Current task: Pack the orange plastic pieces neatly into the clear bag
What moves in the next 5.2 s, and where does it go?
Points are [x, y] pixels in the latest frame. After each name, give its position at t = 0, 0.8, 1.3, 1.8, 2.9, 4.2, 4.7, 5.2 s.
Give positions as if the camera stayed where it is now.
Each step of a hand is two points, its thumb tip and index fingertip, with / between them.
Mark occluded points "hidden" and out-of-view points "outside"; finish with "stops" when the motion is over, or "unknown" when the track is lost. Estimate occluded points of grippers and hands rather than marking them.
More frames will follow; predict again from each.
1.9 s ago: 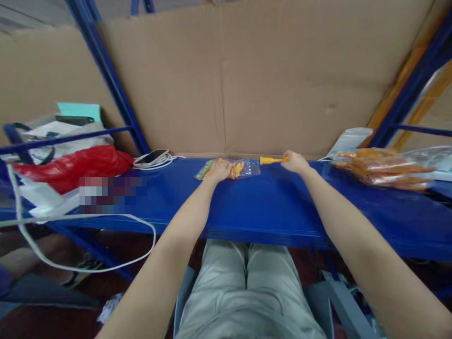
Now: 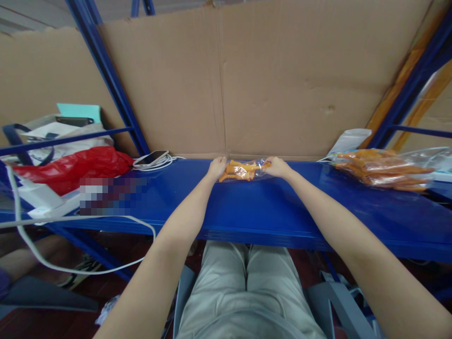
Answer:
left hand: [223, 157]/[227, 160] [224, 158]/[227, 164] [225, 159]/[228, 162] [226, 160]/[228, 163] [226, 160]/[228, 165] [241, 166]/[242, 167] [241, 163]/[237, 169] [230, 165]/[233, 164]
right hand: [264, 169]/[263, 166] [259, 173]/[262, 172] [252, 171]/[254, 171] [254, 167]/[252, 168] [253, 171]/[250, 167] [250, 174]/[250, 172] [249, 162]/[251, 169] [256, 168]/[258, 171]

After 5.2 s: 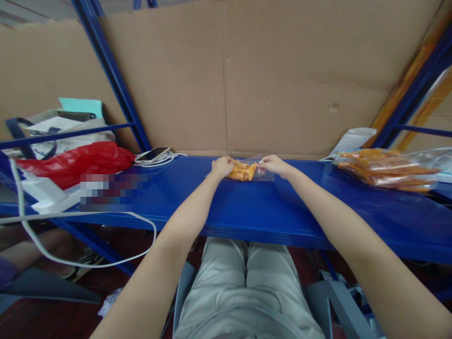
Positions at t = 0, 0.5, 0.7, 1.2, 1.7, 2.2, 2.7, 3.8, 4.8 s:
clear plastic bag with colorful header: [242, 170] [245, 173] [250, 177] [256, 180] [256, 180] [256, 179] [250, 179] [251, 180] [261, 180]
left hand: [231, 163]/[234, 162] [242, 168]/[243, 170] [251, 171]/[249, 175] [259, 174]/[263, 170] [257, 173]/[260, 171] [256, 170]/[256, 160] [238, 163]/[240, 165] [239, 167]/[243, 168] [248, 166]/[246, 166]
right hand: [257, 165]/[259, 169] [265, 166]/[268, 169] [267, 165]/[269, 168] [272, 162]/[276, 158] [268, 164]/[271, 170] [269, 166]/[269, 165] [263, 165]/[263, 164] [267, 168]/[271, 171] [274, 166]/[273, 169]

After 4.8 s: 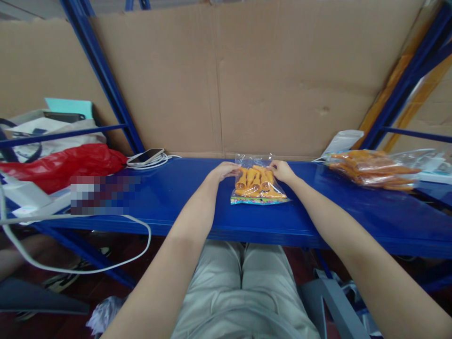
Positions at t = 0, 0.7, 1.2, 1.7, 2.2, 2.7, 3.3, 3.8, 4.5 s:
clear plastic bag with colorful header: [256, 181] [253, 183] [254, 182] [255, 183] [257, 183] [260, 183] [261, 183] [263, 183] [264, 186]
left hand: [243, 167]/[241, 168] [243, 171]/[241, 168] [244, 169]/[242, 166] [241, 172]/[241, 168] [239, 173]/[244, 170] [240, 173]/[244, 172] [243, 175]/[249, 169] [248, 174]/[260, 169] [259, 174]/[266, 168]
right hand: [269, 167]/[268, 171] [262, 170]/[261, 170] [262, 168]/[262, 167] [267, 171]/[264, 169] [272, 170]/[271, 168] [276, 170]/[271, 170] [278, 170]/[273, 171] unknown

